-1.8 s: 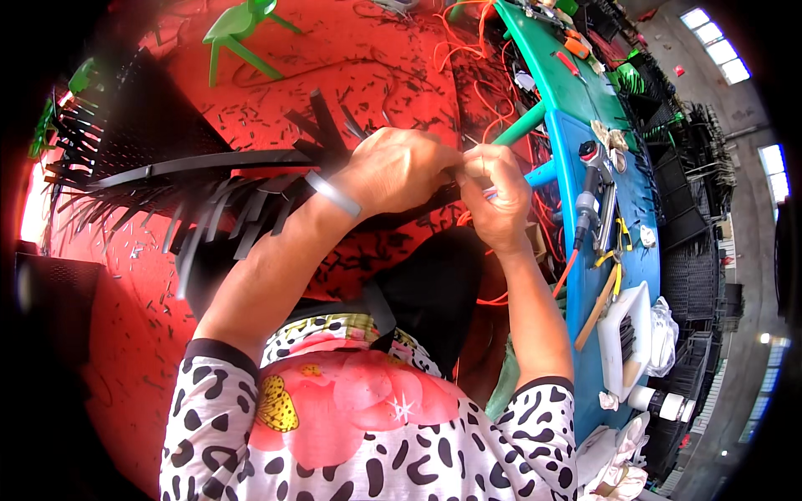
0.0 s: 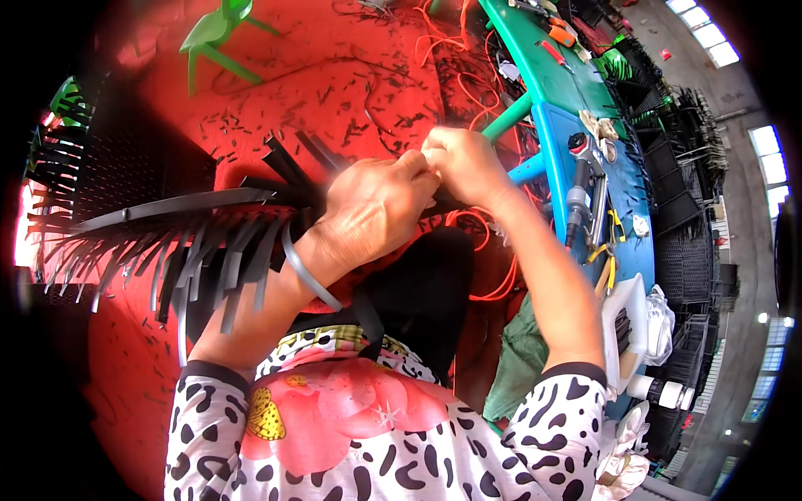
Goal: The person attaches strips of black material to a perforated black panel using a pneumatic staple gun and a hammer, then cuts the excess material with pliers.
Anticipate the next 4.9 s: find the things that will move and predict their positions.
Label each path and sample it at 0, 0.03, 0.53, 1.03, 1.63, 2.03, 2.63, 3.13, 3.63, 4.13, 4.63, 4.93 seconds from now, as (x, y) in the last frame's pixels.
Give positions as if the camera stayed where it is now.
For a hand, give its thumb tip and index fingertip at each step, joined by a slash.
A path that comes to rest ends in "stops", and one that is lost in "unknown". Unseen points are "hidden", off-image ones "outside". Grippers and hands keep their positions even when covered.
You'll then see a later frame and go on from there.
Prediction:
black woven panel with loose strips: (207, 203) (207, 202) (207, 208) (205, 222) (173, 237) (161, 239) (172, 238) (211, 219) (214, 219) (218, 235) (194, 232) (199, 219)
gray pneumatic staple gun: (584, 185) (584, 185) (584, 185) (584, 185) (581, 181) (594, 167) (575, 222) (529, 239) (520, 233) (526, 230) (561, 232) (603, 212)
left hand: (420, 199)/(427, 179) (421, 199)/(427, 179) (423, 204)/(423, 190) (403, 163)/(403, 151) (430, 175)/(431, 158) (428, 165)/(428, 155) (439, 173)/(447, 166) (421, 166)/(435, 155) (420, 165)/(436, 159) (434, 173)/(444, 170) (413, 169)/(426, 161) (405, 199)/(420, 169)
right hand: (430, 148)/(428, 148) (433, 141)/(432, 139) (425, 215)/(435, 191) (477, 148)/(498, 119) (572, 175)/(579, 176) (584, 174)/(593, 160) (559, 247)/(564, 234) (513, 290)/(510, 269) (508, 278)/(507, 278) (513, 278)/(518, 278) (560, 250)/(555, 226) (591, 219)/(603, 193)

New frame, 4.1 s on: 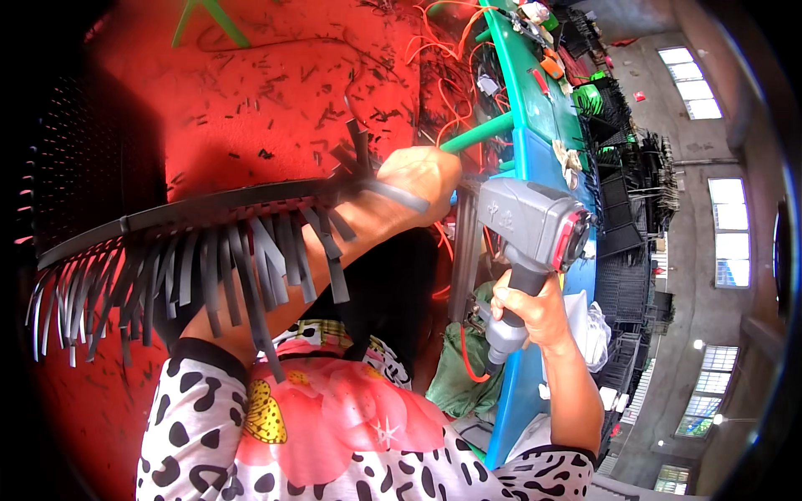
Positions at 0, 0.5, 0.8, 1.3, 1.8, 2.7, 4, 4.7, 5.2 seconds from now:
black woven panel with loose strips: (194, 210) (170, 204) (191, 191) (276, 165) (284, 143) (272, 155) (175, 160) (168, 158) (217, 152)
gray pneumatic staple gun: (520, 250) (545, 257) (568, 238) (546, 203) stops
wooden-handled hammer: (539, 310) (539, 310) (539, 310) (539, 310) (539, 310) (539, 310) (579, 263) (545, 230) (583, 253)
left hand: (433, 181)/(441, 180) (417, 175)/(428, 169) (407, 203)/(424, 176) (376, 186)/(398, 156) (378, 155)/(401, 129) (384, 163)/(407, 137) (395, 176)/(428, 119) (406, 169)/(433, 106) (399, 166)/(416, 105)
right hand: (500, 288)/(502, 289) (537, 268)/(531, 246) (553, 241)/(566, 220) (528, 195)/(545, 193) (552, 280)/(556, 276) (575, 285)/(580, 277) (565, 263)/(580, 236) (512, 257)/(535, 217) (552, 245)/(576, 224)

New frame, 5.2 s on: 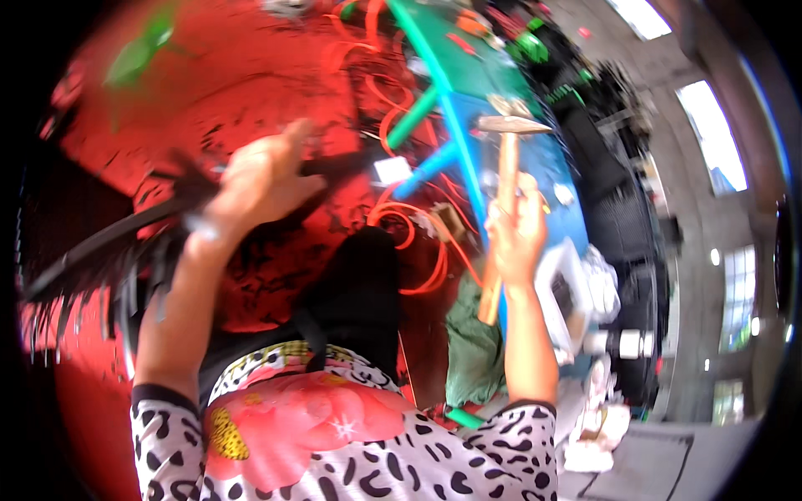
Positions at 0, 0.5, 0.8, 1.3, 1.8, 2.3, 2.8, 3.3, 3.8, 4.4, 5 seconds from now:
black woven panel with loose strips: (144, 223) (170, 220) (165, 211) (123, 211) (113, 233) (115, 236) (123, 236) (133, 235) (134, 244) (121, 245) (119, 256)
wooden-handled hammer: (505, 200) (544, 247) (538, 249) stops
yellow-handled cutting pliers: (546, 231) (546, 231) (520, 235) (537, 213) (325, 177) (310, 200) (381, 188) (362, 182) (369, 185) (523, 226) (516, 236)
left hand: (304, 178)/(299, 116) (294, 180)/(299, 126) (290, 173)/(293, 120) (308, 176)/(314, 115) (329, 202)/(331, 133) (342, 217)/(327, 149) (314, 195)/(323, 113) (300, 205)/(324, 120) (306, 210)/(331, 125) (308, 159)/(316, 114) (307, 177)/(291, 98)
right hand: (495, 204)/(516, 173) (533, 242)/(540, 231) (519, 240)/(527, 233) (545, 235)/(551, 223) (364, 170)/(365, 159) (349, 211)/(345, 156) (370, 217)/(396, 160) (389, 201)/(376, 154) (388, 181)/(374, 151) (513, 209)/(533, 194) (324, 189)/(329, 171)

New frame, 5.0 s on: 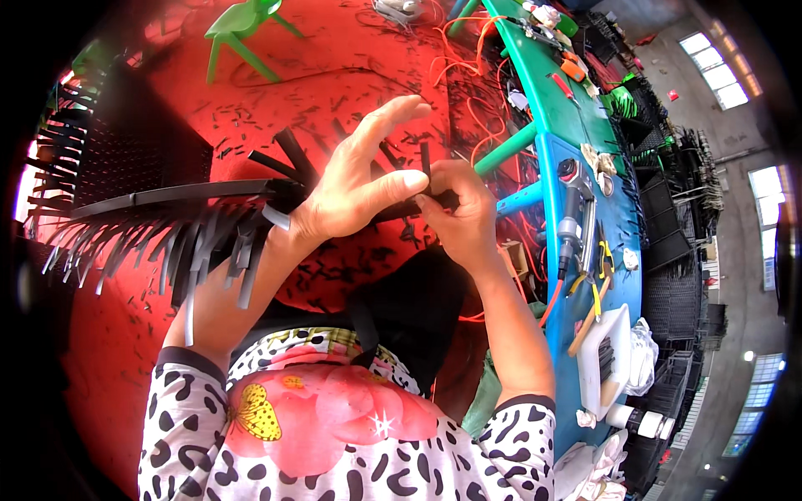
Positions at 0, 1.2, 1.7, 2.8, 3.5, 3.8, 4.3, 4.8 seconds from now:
black woven panel with loose strips: (200, 192) (215, 202) (230, 210) (234, 202) (238, 195) (234, 195) (227, 201) (223, 205)
left hand: (420, 175)/(416, 97) (416, 214)/(407, 200) (412, 218)/(403, 208) (399, 215)/(424, 195) (396, 202)/(427, 185) (395, 198)/(427, 183) (397, 207)/(424, 194) (400, 215)/(422, 195)
right hand: (422, 194)/(432, 178) (453, 149)/(454, 169) (408, 157)/(420, 165) (428, 192)/(412, 189) (417, 182)/(404, 175) (419, 184)/(408, 184) (430, 196)/(421, 200) (425, 226)/(438, 206)

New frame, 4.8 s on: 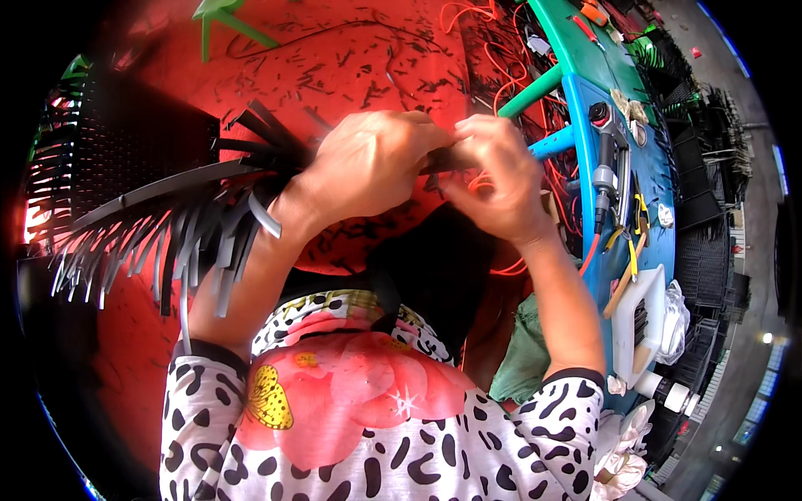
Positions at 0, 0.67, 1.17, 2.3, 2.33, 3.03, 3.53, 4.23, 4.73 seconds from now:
black woven panel with loose strips: (213, 173) (214, 174) (214, 182) (175, 197) (173, 194) (170, 166) (255, 142) (275, 141) (280, 140)
left hand: (417, 160)/(440, 136) (415, 161)/(426, 138) (431, 173)/(421, 148) (417, 163)/(422, 156) (424, 165)/(428, 157) (428, 144)/(427, 127) (407, 138)/(414, 117) (395, 131)/(409, 112) (395, 136)/(405, 115)
right hand: (447, 171)/(460, 147) (449, 162)/(464, 157) (439, 143)/(444, 129) (426, 138)/(427, 148) (430, 138)/(429, 144) (466, 129)/(475, 115) (592, 194)/(600, 185) (653, 259)/(656, 250) (634, 257)/(634, 253)

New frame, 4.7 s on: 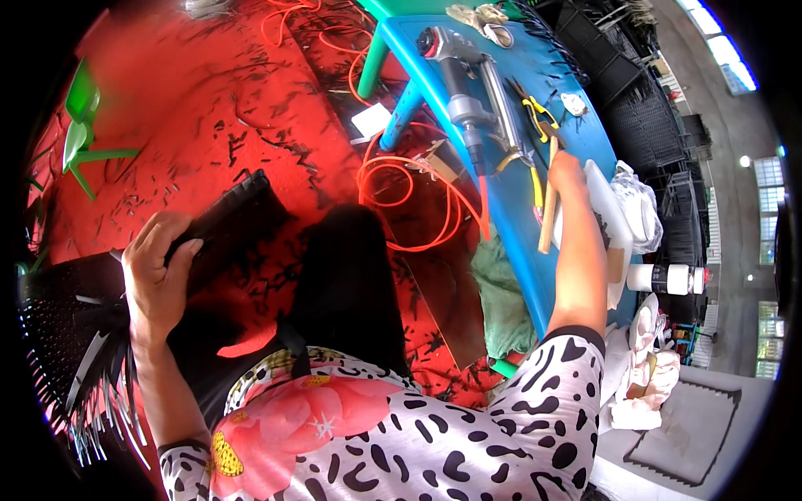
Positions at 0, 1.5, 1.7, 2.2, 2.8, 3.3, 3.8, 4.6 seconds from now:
black woven panel with loose strips: (115, 319) (117, 322) (117, 324) (116, 326) (113, 336) stops
wooden-handled hammer: (550, 190) (540, 188) (537, 189) (518, 183) stops
flat metal weaving tool with pink tag: hidden hidden hidden (533, 213) (477, 255) (303, 255) (287, 280) (327, 245)
left hand: (190, 241)/(185, 219) (200, 236)/(192, 216) (199, 234)/(192, 216) (198, 236)/(192, 218) (215, 236)/(207, 217) (213, 239)/(204, 220) stops
right hand: (556, 165)/(556, 159) (546, 175)/(547, 168) (545, 179)/(546, 164) (531, 186)/(545, 174) (490, 248)/(487, 208) (289, 297)/(282, 238) (273, 311)/(268, 269) (309, 263)/(313, 213)

